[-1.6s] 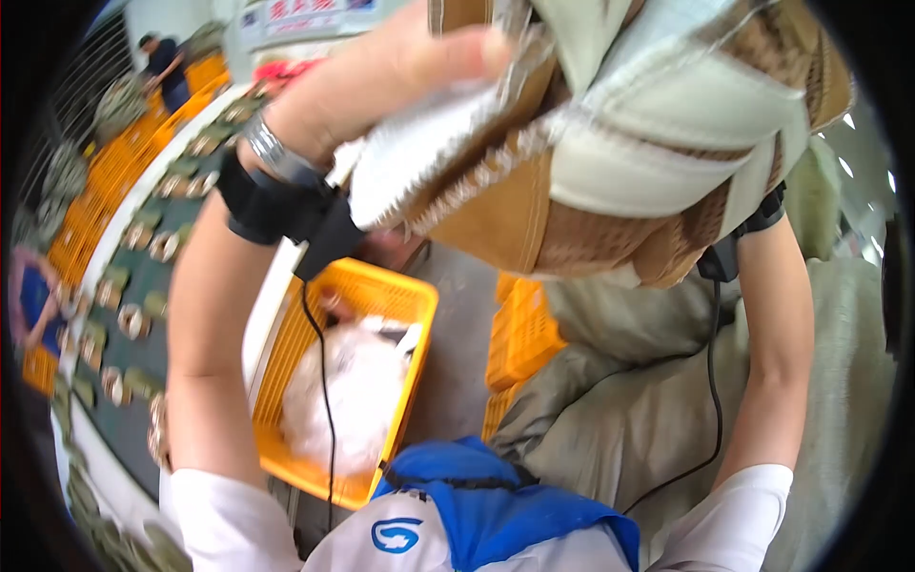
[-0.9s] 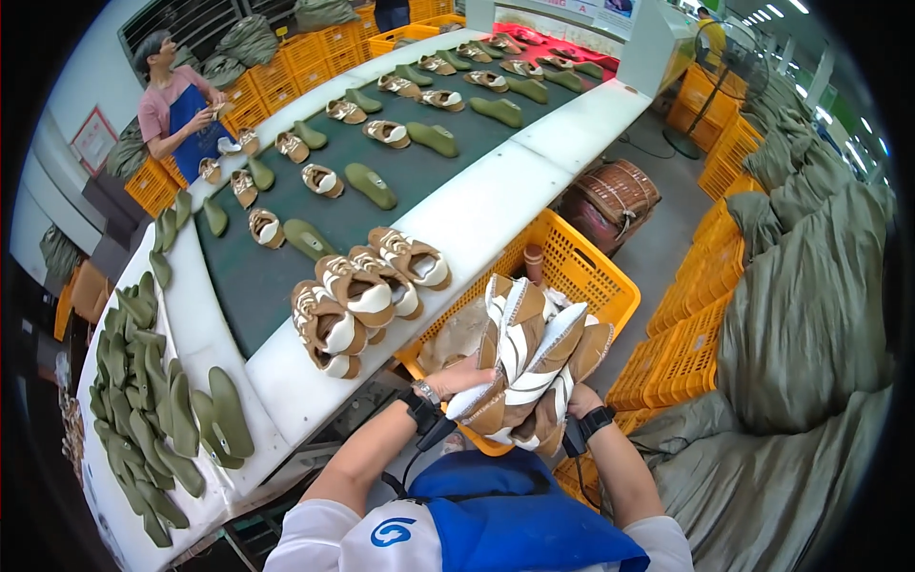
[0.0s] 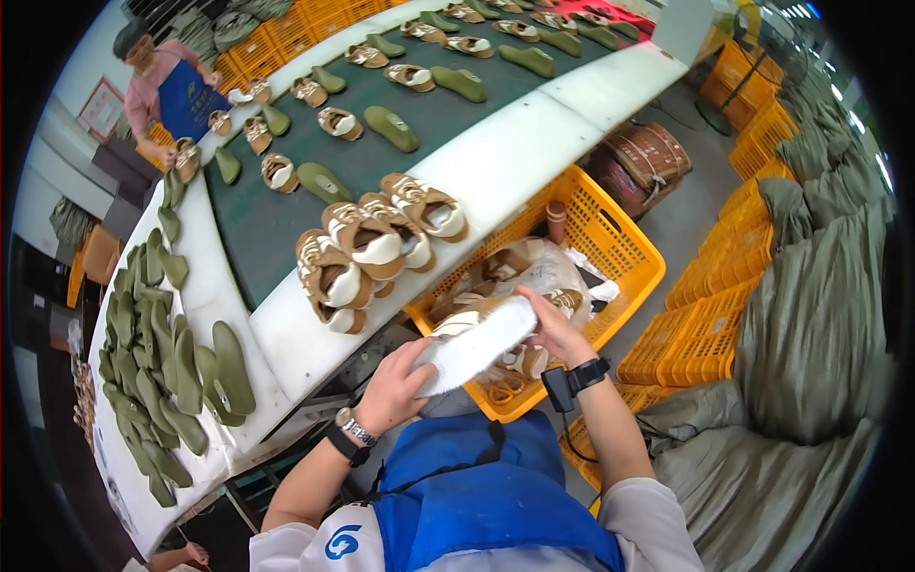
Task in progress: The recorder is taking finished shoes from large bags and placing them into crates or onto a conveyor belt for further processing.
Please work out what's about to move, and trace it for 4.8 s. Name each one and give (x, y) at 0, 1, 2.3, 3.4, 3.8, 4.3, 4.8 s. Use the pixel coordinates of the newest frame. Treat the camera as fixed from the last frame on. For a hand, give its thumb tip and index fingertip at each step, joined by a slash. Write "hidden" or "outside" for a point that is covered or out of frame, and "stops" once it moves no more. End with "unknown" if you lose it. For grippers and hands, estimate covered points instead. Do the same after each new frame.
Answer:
brown and white shoe: (475, 345) (304, 318) (295, 330) stops
stack of brown and white shoes: hidden hidden (413, 359) (433, 358) (431, 349) (446, 358) (421, 367)
brown and white shoe: hidden hidden (558, 301) (558, 301) (523, 306) (464, 343) hidden
brown and white shoe: hidden hidden (560, 300) (560, 300) (560, 300) (560, 300) (541, 318)
left hand: (427, 392)/(438, 365) (308, 361)/(295, 326) (397, 379)/(395, 344) (418, 366)/(418, 356) (418, 355)/(419, 345) (426, 379)/(429, 370) (409, 374)/(408, 364)
right hand: (530, 296)/(517, 292) (314, 373)/(301, 353) (451, 316)/(448, 331) (509, 317)/(514, 312) (524, 318)/(527, 318) (403, 406)/(391, 398) (524, 346)/(535, 340)

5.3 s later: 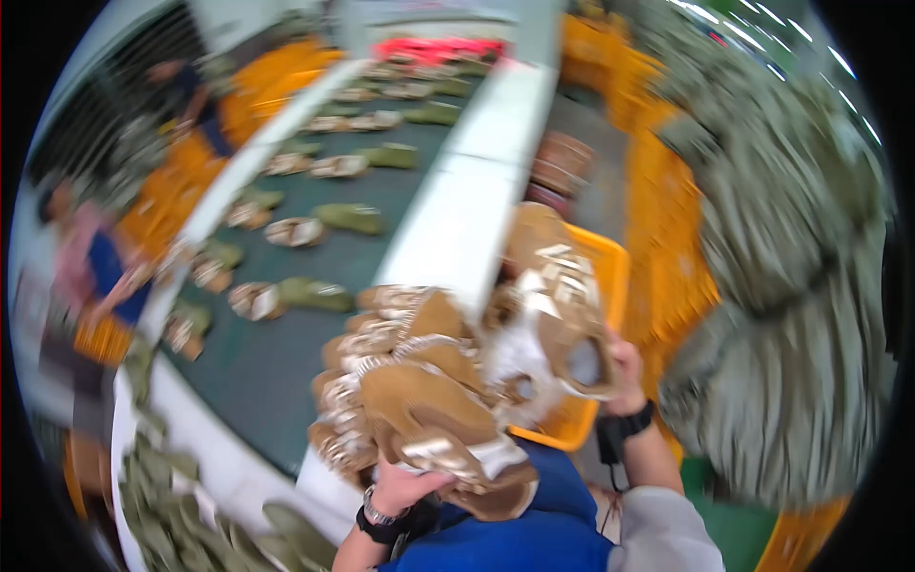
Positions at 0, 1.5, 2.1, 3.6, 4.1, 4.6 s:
stack of brown and white shoes: (440, 433) (132, 412) (138, 435) stops
green shoe last: hidden hidden (263, 541) (267, 496) (255, 420) (256, 414)
green shoe last: hidden (283, 515) (283, 515) (268, 472) (269, 338) (284, 331)
brown and white shoe: hidden (313, 437) (334, 443) (374, 438) stops
left hand: (451, 477)/(435, 427) (152, 409)/(149, 408) (162, 448)/(143, 434) (282, 511)/(263, 498) (277, 429)/(255, 417) (285, 420)/(265, 417)
right hand: (611, 345)/(582, 309) (331, 451)/(325, 440) (316, 469)/(308, 457) (267, 454)/(263, 448) (297, 343)/(290, 339) (324, 340)/(314, 337)

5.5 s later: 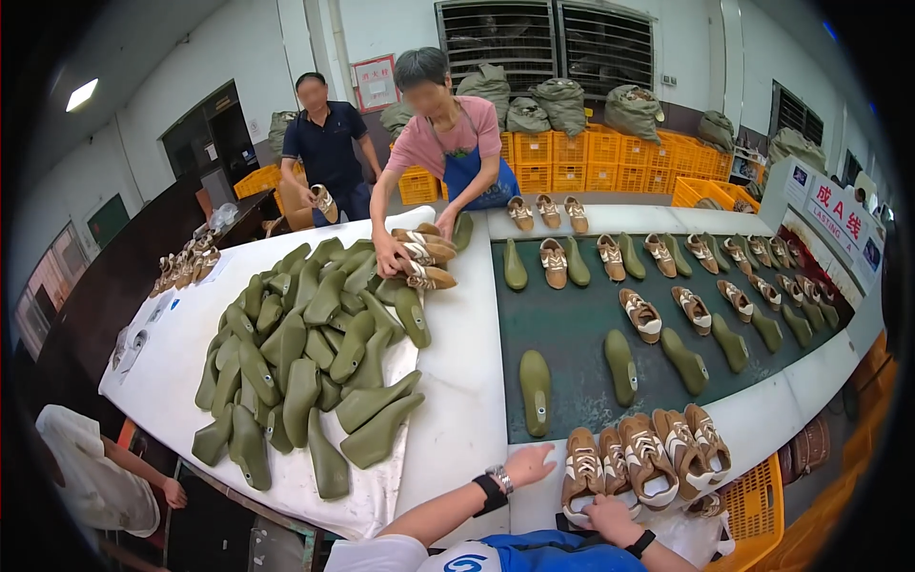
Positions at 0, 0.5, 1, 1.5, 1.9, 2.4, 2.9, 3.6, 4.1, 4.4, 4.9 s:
brown and white shoe: hidden hidden (408, 382) (638, 531) hidden hidden hidden hidden hidden hidden hidden
brown and white shoe: (582, 476) (569, 483) (565, 479) hidden hidden hidden hidden (602, 480) (591, 479) (595, 464) (608, 434)
left hand: (554, 463)/(551, 445) (498, 422)/(467, 387) (408, 380)/(388, 367) (622, 520)/(650, 493) (683, 543)/(711, 529) (700, 525)/(717, 514) (700, 521)/(721, 506) (506, 515)/(512, 495) (562, 508)/(557, 475) (563, 470)/(568, 455) (573, 459)/(592, 433)
right hand: (579, 525)/(586, 509) (566, 530)/(565, 518) (561, 523)/(557, 510) (662, 550)/(669, 535) unknown

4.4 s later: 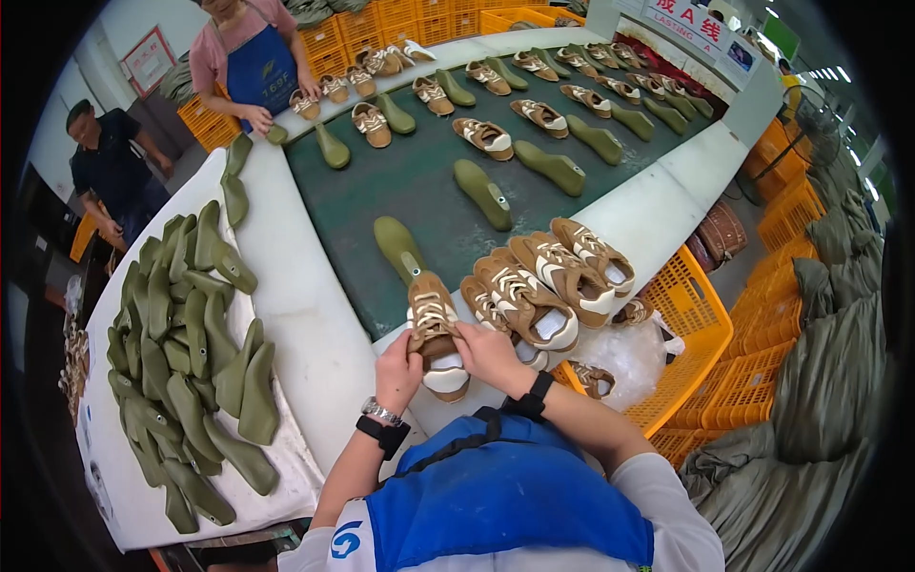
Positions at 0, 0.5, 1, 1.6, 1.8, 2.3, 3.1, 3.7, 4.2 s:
brown and white shoe: (436, 335) (407, 310) (402, 273) (425, 184) (419, 174) (440, 163) stops
green shoe last: (259, 396) (259, 396) (259, 396) (259, 396) (260, 395) (262, 369) (368, 375) (358, 355) (358, 355)
brown and white shoe: (525, 297) (525, 297) (525, 297) (525, 297) (525, 297) (525, 297) (525, 297) (514, 293) (455, 298)
left hand: (412, 352)/(411, 333) (397, 345)/(395, 311) (397, 309)/(386, 279) (287, 427)/(262, 408) (266, 415)/(229, 388) (274, 390)/(241, 370) (368, 372)/(343, 345) (462, 370)/(456, 337) (427, 303)/(425, 291)
right hand: (459, 343)/(459, 329) (437, 340)/(428, 317) (436, 337)/(425, 315) (437, 209)/(432, 196) (452, 198)/(438, 185) (470, 356)/(452, 340) (502, 347)/(492, 334) (539, 305)/(534, 291) (480, 294)/(480, 276)

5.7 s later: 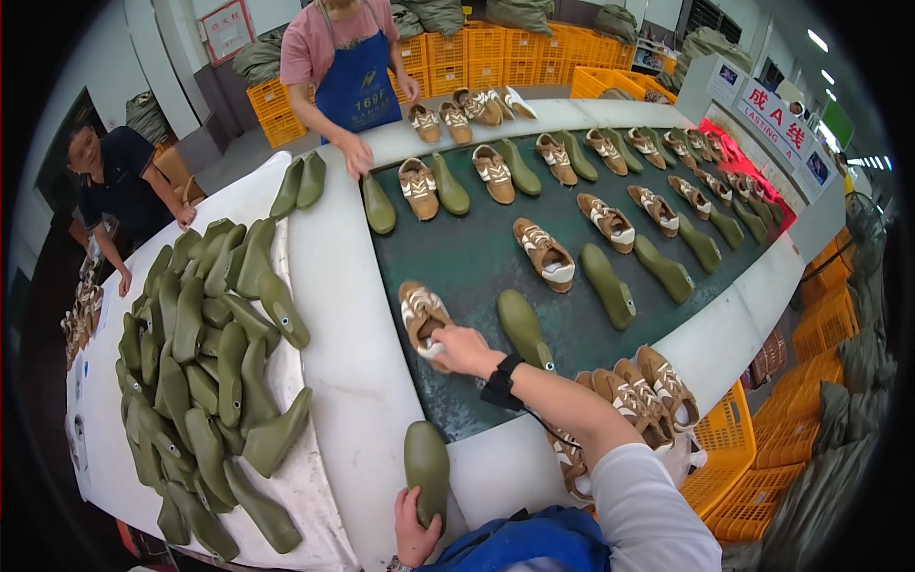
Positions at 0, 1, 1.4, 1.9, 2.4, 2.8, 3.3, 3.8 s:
green shoe last: (426, 472) (486, 425) (407, 468) (411, 427) (440, 343) (451, 342) stops
brown and white shoe: (426, 320) (457, 340) (457, 340) (470, 310) (491, 287) (492, 272) stops
left hand: (437, 517)/(416, 490) (464, 451)/(458, 407) (395, 490)/(376, 454) (401, 462)/(373, 424) (440, 369)/(425, 340) (454, 376)/(438, 349) (460, 358)/(442, 330) (506, 367)/(505, 346)
right hand: (438, 356)/(436, 342) (706, 466)/(708, 452) (502, 428)/(500, 424) (471, 339)/(471, 338) (496, 320)/(494, 319) (509, 303)/(503, 289) (673, 473)/(675, 457) (667, 480)/(681, 450)

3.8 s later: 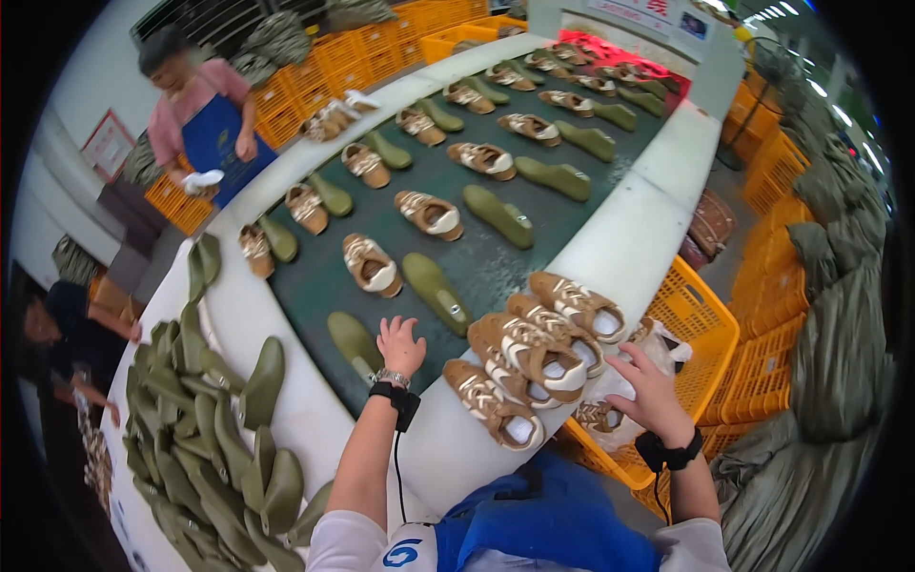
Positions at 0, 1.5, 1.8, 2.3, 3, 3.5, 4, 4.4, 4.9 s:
brown and white shoe: (532, 353) (387, 458) (371, 454) (359, 451) (314, 403) (305, 321) (315, 317) stops
green shoe last: (312, 515) (312, 515) (312, 515) (312, 515) (312, 515) (330, 515) (348, 488) (366, 478) (387, 481)
brown and white shoe: (598, 415) (598, 415) (598, 415) (598, 415) (598, 415) (598, 415) (598, 415) (598, 415) (580, 422)
left hand: (419, 347)/(411, 328) (401, 461)/(379, 433) (366, 456)/(356, 443) (349, 441)/(327, 421) (316, 458)/(288, 440) (331, 538)/(299, 524) (358, 519)/(342, 525) (376, 499)/(348, 472) (549, 505)/(551, 484)
right hand: (613, 399)/(612, 363) (418, 438)/(409, 422) (419, 455)/(396, 433) (370, 443)/(347, 427) (348, 425)/(334, 408) (332, 341)/(318, 333) (561, 338)/(554, 328) (643, 446)/(642, 444) (599, 437)/(598, 435)

